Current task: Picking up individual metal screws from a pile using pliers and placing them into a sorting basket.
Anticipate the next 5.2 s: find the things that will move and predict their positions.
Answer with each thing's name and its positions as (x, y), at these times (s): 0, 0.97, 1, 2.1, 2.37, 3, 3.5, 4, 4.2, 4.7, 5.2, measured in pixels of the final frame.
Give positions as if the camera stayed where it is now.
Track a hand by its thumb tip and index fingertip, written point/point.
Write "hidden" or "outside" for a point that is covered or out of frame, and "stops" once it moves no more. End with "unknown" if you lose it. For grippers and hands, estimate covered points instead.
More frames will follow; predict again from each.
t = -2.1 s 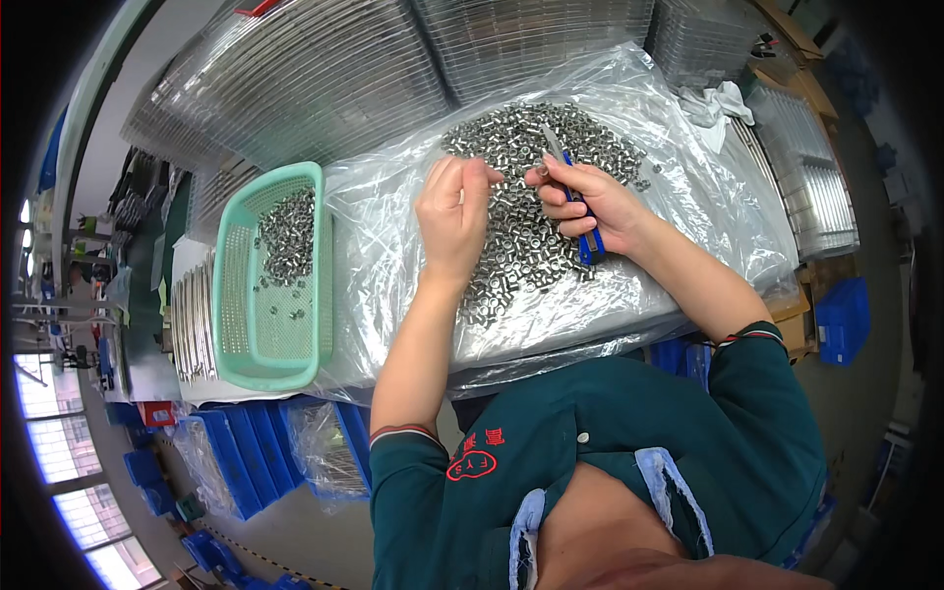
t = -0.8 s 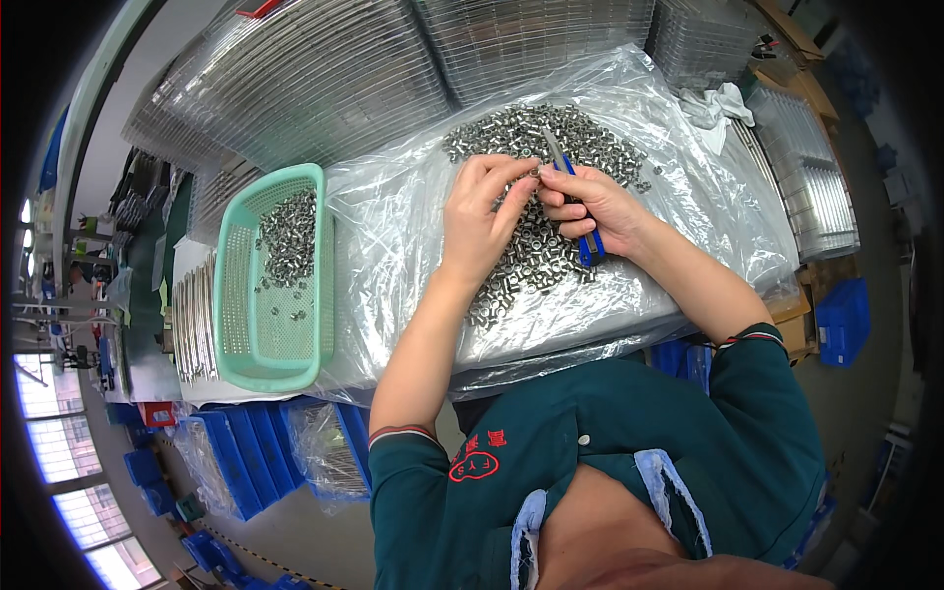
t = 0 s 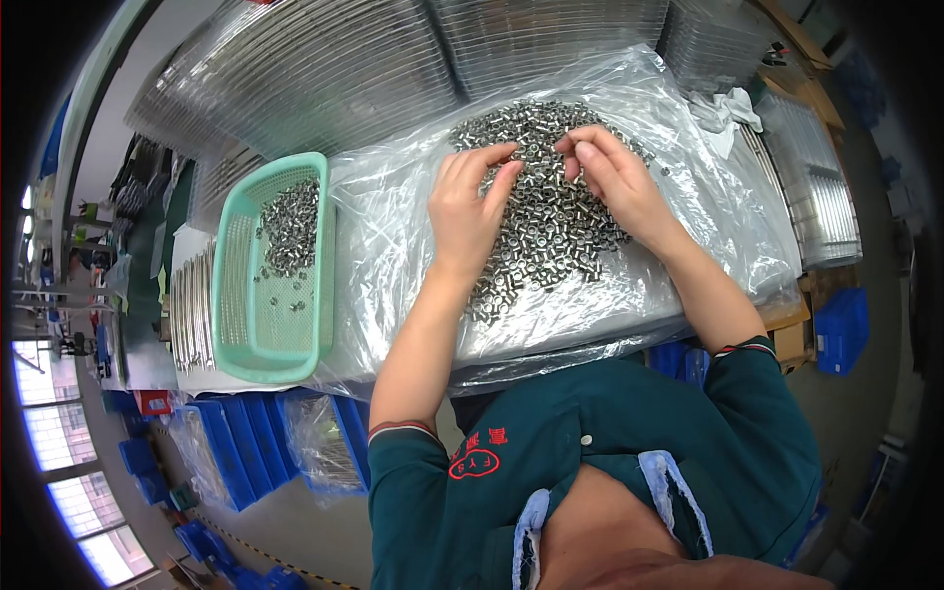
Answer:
blue utility knife: (596, 174) (582, 169) (582, 167) (585, 194) (583, 190) (583, 197) (588, 190) (594, 182) (590, 175) (584, 179) (599, 175)
small metal threaded fitting: (516, 155) (517, 161) (517, 160) (544, 172) (542, 174) (545, 178) (547, 177) (519, 160) (514, 156) (518, 160) (508, 157)
left hand: (516, 165)/(510, 149) (516, 171)/(508, 161) (515, 172)/(506, 162) (537, 182)/(540, 161) (538, 181)/(531, 154) (548, 191)/(536, 169) (541, 186)/(534, 166) (520, 170)/(516, 151) (515, 166)/(509, 148) (516, 171)/(512, 155) (502, 162)/(512, 146)
right hand: (579, 148)/(559, 142) (563, 173)/(553, 150) (562, 172)/(555, 149) (553, 170)/(551, 181) (554, 171)/(536, 171) (554, 167)/(546, 183) unknown

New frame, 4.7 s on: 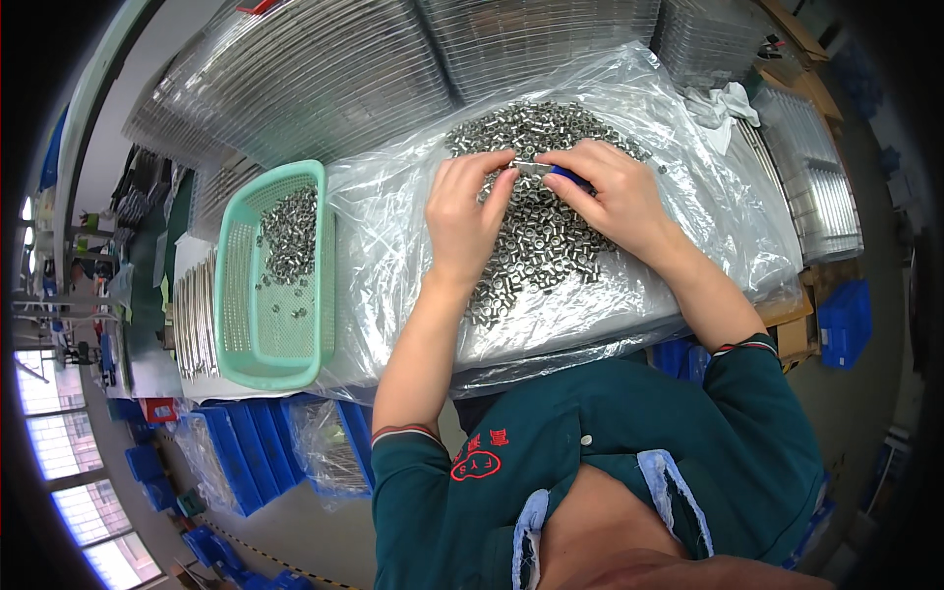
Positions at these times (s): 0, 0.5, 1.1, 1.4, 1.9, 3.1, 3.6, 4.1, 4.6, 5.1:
blue utility knife: (580, 180) (595, 175) (583, 193) (583, 189) (587, 178) (581, 193) stops
small metal threaded fitting: (513, 162) (503, 160) (540, 172) (458, 139) hidden hidden hidden hidden hidden hidden
left hand: (512, 173)/(507, 158) (497, 165)/(507, 148) (537, 188)/(532, 166) (441, 149)/(448, 136) (381, 143)/(397, 137) (522, 177)/(519, 162) (530, 183)/(528, 167) (498, 169)/(497, 170) (536, 184)/(533, 165) (535, 183)/(528, 168)
right hand: (557, 180)/(550, 159) (566, 156)/(545, 161) (549, 164)/(544, 183) (555, 166)/(529, 176) (565, 148)/(541, 157) (550, 163)/(537, 178) (552, 160)/(547, 176) (553, 156)/(537, 179) (550, 164)/(553, 183) (550, 167)/(546, 178)

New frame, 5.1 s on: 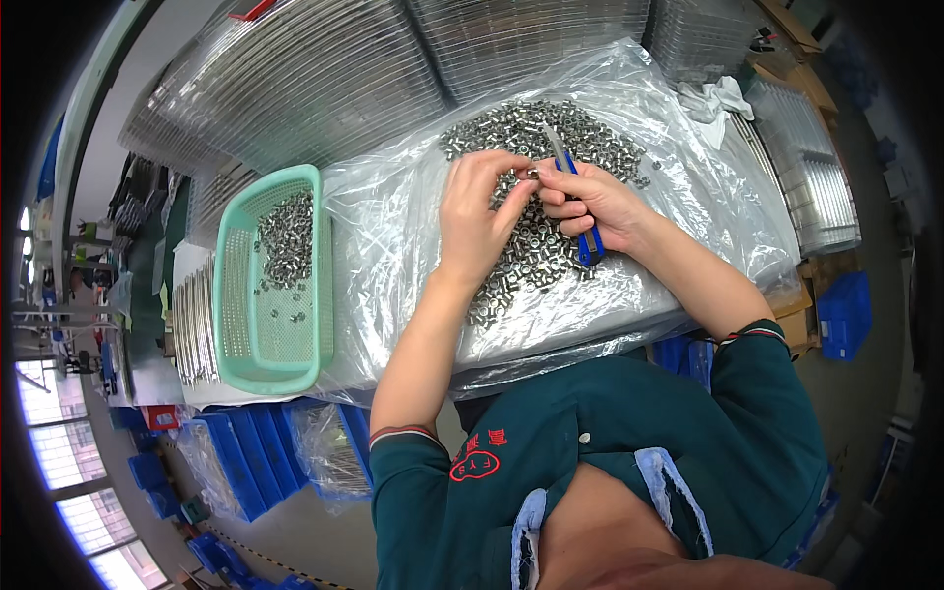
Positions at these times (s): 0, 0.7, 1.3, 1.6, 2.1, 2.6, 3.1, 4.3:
blue utility knife: (577, 196) (576, 197) (578, 189) (576, 197) (585, 192) (575, 168) (572, 170) (587, 177)
small metal threaded fitting: (534, 173) (534, 175) (517, 166) (534, 173) (518, 164) (500, 155) (505, 161) (504, 163)
left hand: (530, 182)/(523, 167) (525, 182)/(527, 162) (513, 178)/(506, 163) (528, 182)/(518, 165) (519, 175)/(515, 158) (502, 163)/(498, 145) (505, 169)/(500, 155) (495, 167)/(504, 150)
right hand: (544, 166)/(541, 177) (543, 168)/(542, 177) (546, 167)/(528, 169) (544, 167)/(535, 175) (560, 144)/(537, 165) (551, 170)/(545, 151) (548, 175)/(547, 153) (569, 139)/(544, 160)

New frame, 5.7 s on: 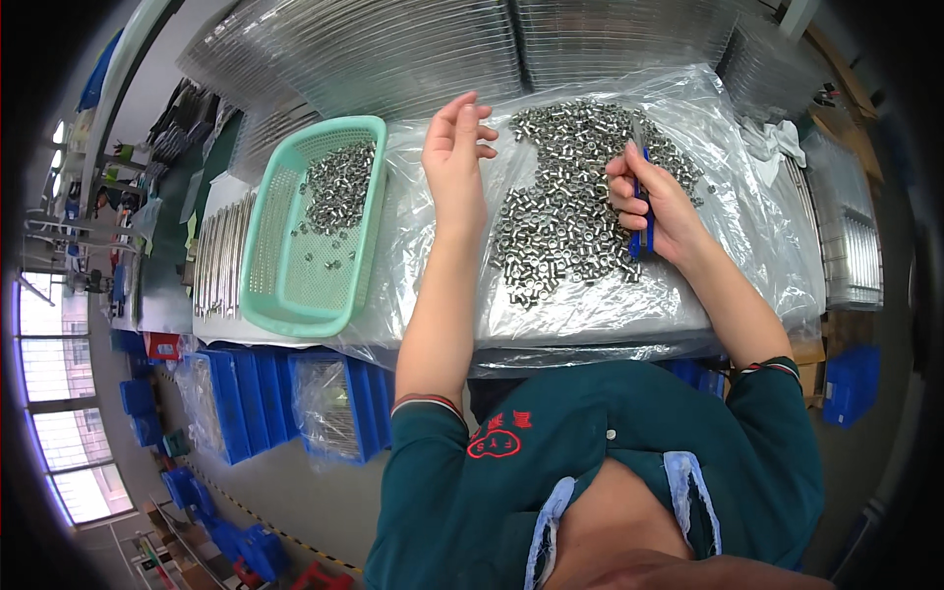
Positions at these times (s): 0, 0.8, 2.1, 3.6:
small metal threaded fitting: hidden (572, 147) (603, 169) (603, 170)
left hand: (466, 109)/(476, 99) (566, 154)/(563, 139) (594, 177)/(594, 160) (597, 179)/(591, 157)
right hand: (628, 150)/(604, 168) (611, 166)/(586, 170) stops

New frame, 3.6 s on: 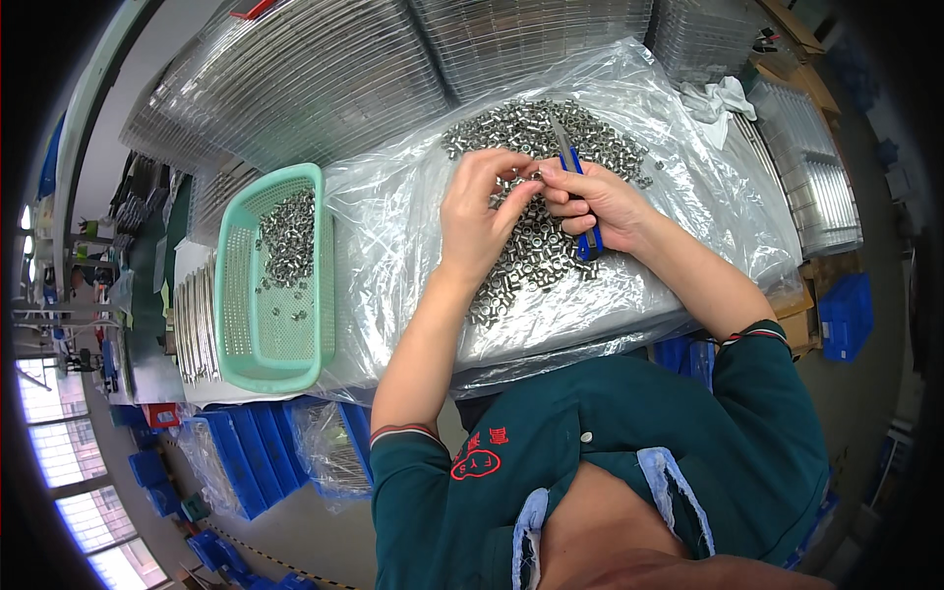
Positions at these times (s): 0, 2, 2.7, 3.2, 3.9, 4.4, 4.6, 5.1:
small metal threaded fitting: hidden (455, 166) (524, 165) (533, 170) stops
left hand: (535, 183)/(523, 162) (456, 176)/(446, 170) (515, 171)/(514, 155) (531, 183)/(527, 165) (508, 169)/(506, 158) (530, 180)/(527, 163) stops
right hand: (547, 167)/(534, 173) (558, 146)/(555, 176) (547, 162)/(537, 181) (548, 161)/(549, 177) (550, 156)/(531, 179) (547, 164)/(549, 182) (547, 165)/(553, 182) (546, 168)/(543, 173)

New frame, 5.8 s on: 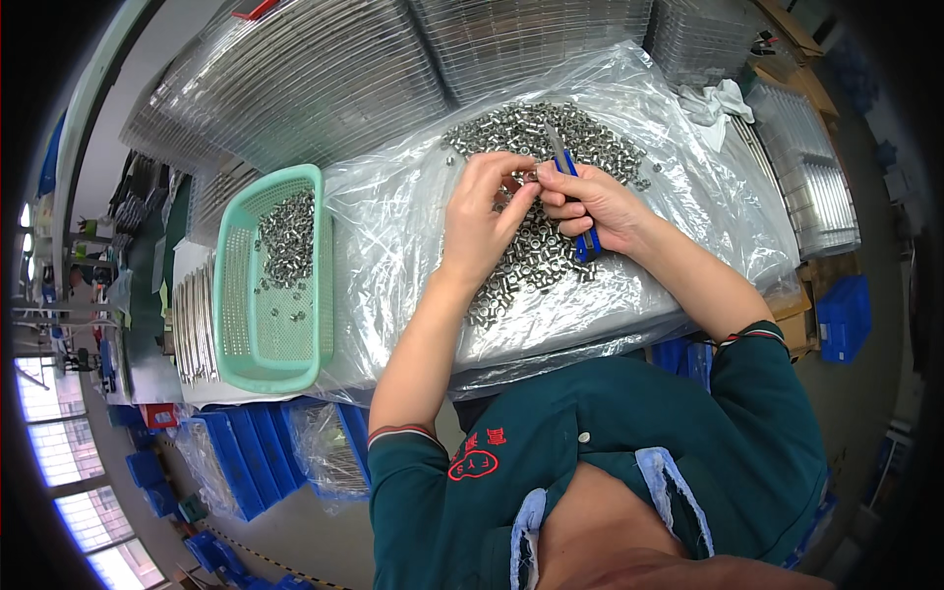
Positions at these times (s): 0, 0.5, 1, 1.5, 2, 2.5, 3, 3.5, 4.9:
blue utility knife: (574, 193) (574, 194) (574, 193) (589, 178) (568, 166) (576, 159) (586, 152) (594, 154) (578, 181)
small metal threaded fitting: (535, 174) (535, 177) (537, 176) (504, 159) (502, 162) (505, 169) (502, 169) hidden hidden
left hand: (534, 185)/(530, 166) (531, 185)/(527, 166) (537, 189)/(528, 166) (503, 165)/(498, 149) (499, 167)/(496, 153) (494, 169)/(499, 166) (490, 168)/(498, 162) (313, 165)/(325, 144) (491, 172)/(478, 160)
right hand: (543, 168)/(547, 183) (545, 163)/(540, 182) (545, 165)/(541, 185) (578, 137)/(549, 143) (554, 173)/(548, 152) (555, 174)/(552, 152) (568, 154)/(557, 132) (593, 119)/(558, 124) (548, 158)/(529, 170)

